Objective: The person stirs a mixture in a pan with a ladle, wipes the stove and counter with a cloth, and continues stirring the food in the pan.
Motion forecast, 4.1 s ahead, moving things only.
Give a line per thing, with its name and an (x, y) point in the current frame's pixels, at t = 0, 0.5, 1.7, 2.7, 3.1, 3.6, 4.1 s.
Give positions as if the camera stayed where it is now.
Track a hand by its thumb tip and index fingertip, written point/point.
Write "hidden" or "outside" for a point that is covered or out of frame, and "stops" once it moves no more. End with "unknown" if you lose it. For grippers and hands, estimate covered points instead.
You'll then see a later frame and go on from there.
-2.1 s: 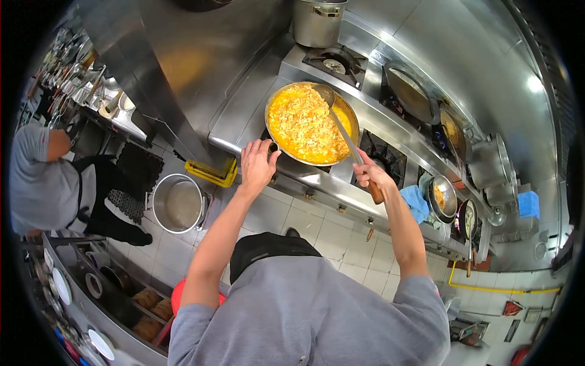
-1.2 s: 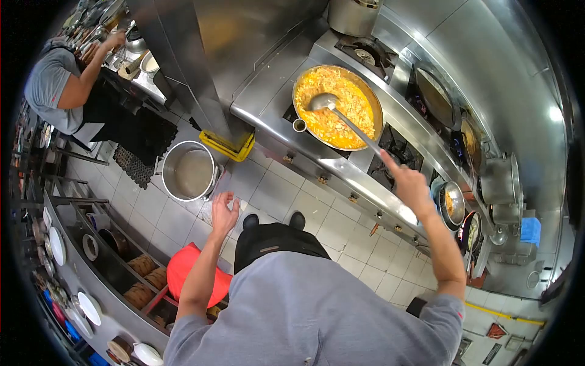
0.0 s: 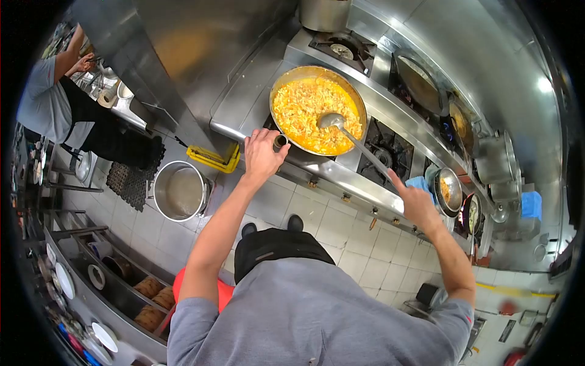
long metal ladle with wooden handle: (367, 154) (374, 148) (333, 148) (328, 157) stops
light blue wiping cloth: (420, 188) (420, 188) (420, 188) (351, 180) (317, 164) (347, 182) (277, 143)
left hand: (286, 147)/(277, 135) (294, 149)/(284, 137) (242, 230)/(236, 219) (235, 294)/(232, 292) (209, 295)/(208, 293) (199, 296)/(200, 294) (198, 307)/(200, 306)
right hand: (411, 199)/(395, 168) (390, 196)/(393, 165) (324, 180)/(336, 171) (337, 195)/(334, 190) (304, 174)/(303, 164) (347, 190)/(354, 181) (270, 158)/(273, 145)

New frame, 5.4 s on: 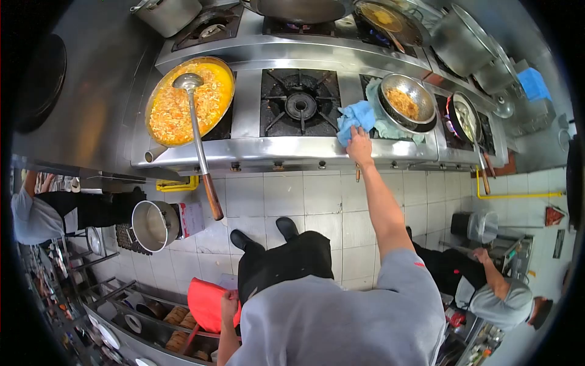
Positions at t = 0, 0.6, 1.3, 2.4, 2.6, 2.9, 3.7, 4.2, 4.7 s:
left hand: (235, 295)/(236, 294) (259, 315)/(258, 312) (285, 348)/(283, 344) outside outside outside outside outside outside
right hand: (351, 140)/(355, 124) (359, 140)/(358, 128) (281, 247)/(274, 245) outside outside outside outside (285, 365)/(278, 360) (281, 305)/(286, 287)

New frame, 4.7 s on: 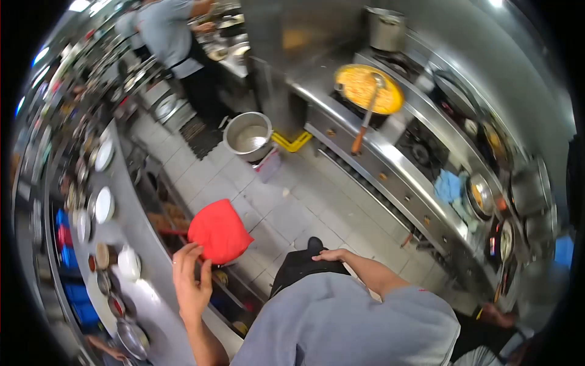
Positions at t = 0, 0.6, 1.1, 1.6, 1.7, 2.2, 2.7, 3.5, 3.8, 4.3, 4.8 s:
long metal ladle with wooden handle: (369, 112) (369, 112) (375, 108) (391, 112) (390, 114) (382, 108) (384, 96) (390, 115) (383, 107) (380, 92) (367, 107)
left hand: (208, 262)/(200, 252) (292, 202)/(292, 191) (239, 190)/(239, 184) (210, 220)/(210, 220) (214, 214)/(214, 215) (238, 209)/(239, 210) (233, 205)/(233, 206) (232, 205)/(232, 205) (236, 210)/(236, 211) stops
right hand: (314, 259)/(321, 255) (357, 203)/(358, 205) (362, 123)/(370, 124) (379, 121)/(386, 124) (380, 121)/(387, 125) (376, 104)/(374, 106) (373, 99)/(375, 102) (379, 124)/(382, 128) (376, 107)/(375, 109) (368, 99)/(370, 100) (366, 127)/(374, 128)

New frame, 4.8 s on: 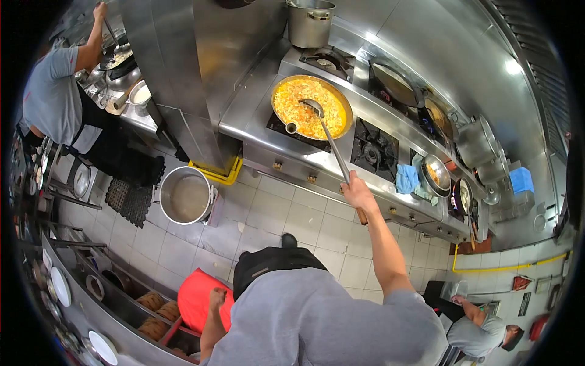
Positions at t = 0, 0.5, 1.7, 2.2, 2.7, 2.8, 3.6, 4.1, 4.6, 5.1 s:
long metal ladle with wooden handle: (335, 151) (340, 137) (329, 145) stops
left hand: (225, 290)/(225, 290) (214, 291)/(214, 290) (261, 289)/(257, 289) (284, 293)/(277, 290) (279, 305)/(268, 304) (276, 304)/(266, 303) (248, 292)/(243, 292) (232, 294)/(230, 295) (228, 290)/(224, 288) (235, 302)/(231, 301)
right hand: (346, 185)/(354, 182) (351, 166)/(357, 158) (329, 289)/(327, 288) (347, 277)/(347, 276) (330, 302)/(332, 303) (332, 295)/(333, 296) (321, 280)/(321, 285) (316, 277)/(317, 280) (319, 276)/(318, 280) (319, 287)/(318, 289)

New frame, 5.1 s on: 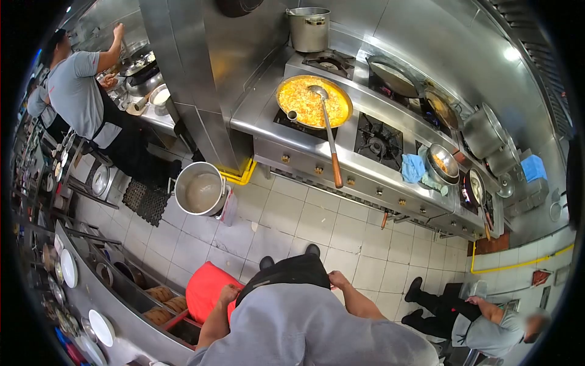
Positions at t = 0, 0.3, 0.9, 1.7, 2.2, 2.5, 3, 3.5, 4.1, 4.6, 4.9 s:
long metal ladle with wooden handle: (329, 133) (329, 133) (329, 133) (332, 127) (344, 108) (340, 98) (352, 108) (353, 102) (344, 126) (336, 127) (356, 130)
left hand: (240, 290)/(237, 290) (239, 287)/(236, 289) (238, 288)/(235, 287) (237, 285)/(235, 285) (250, 293)/(248, 292) (254, 275)/(255, 275) (250, 277)/(248, 276) (238, 266)/(237, 267) (239, 273)/(238, 273) (242, 260)/(242, 260) (241, 269)/(240, 269)
right hand: (326, 276)/(325, 279) (327, 274)/(327, 276) (324, 265)/(324, 266) (333, 152)/(339, 148) (348, 123)/(352, 123) (359, 114)/(360, 108) (375, 130)/(377, 124) (375, 121)/(377, 114) (363, 160)/(366, 151) (351, 157)/(354, 150) (358, 155)/(363, 151)

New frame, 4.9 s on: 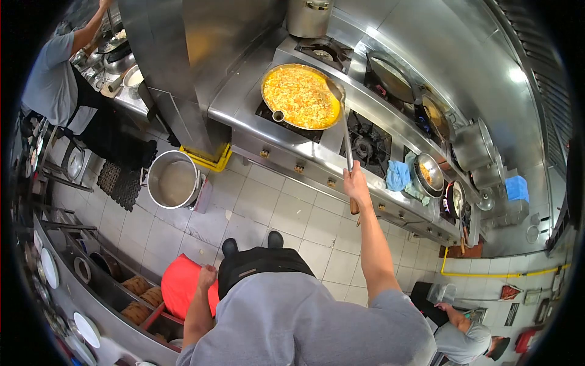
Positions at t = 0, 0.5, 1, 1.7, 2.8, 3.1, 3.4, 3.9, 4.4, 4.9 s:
long metal ladle with wooden handle: (347, 140) (333, 134) (336, 127) (346, 135) (342, 129) (342, 136) (333, 133) (337, 122) (344, 133) (339, 132)
right hand: (346, 171)/(352, 166) (333, 145)/(327, 145) (335, 146)/(329, 145) (340, 156)/(342, 157) (338, 157)/(338, 156) (336, 156)/(339, 157) (331, 142)/(327, 144) (336, 137)/(331, 137) (337, 151)/(340, 152) (339, 143)/(333, 142)

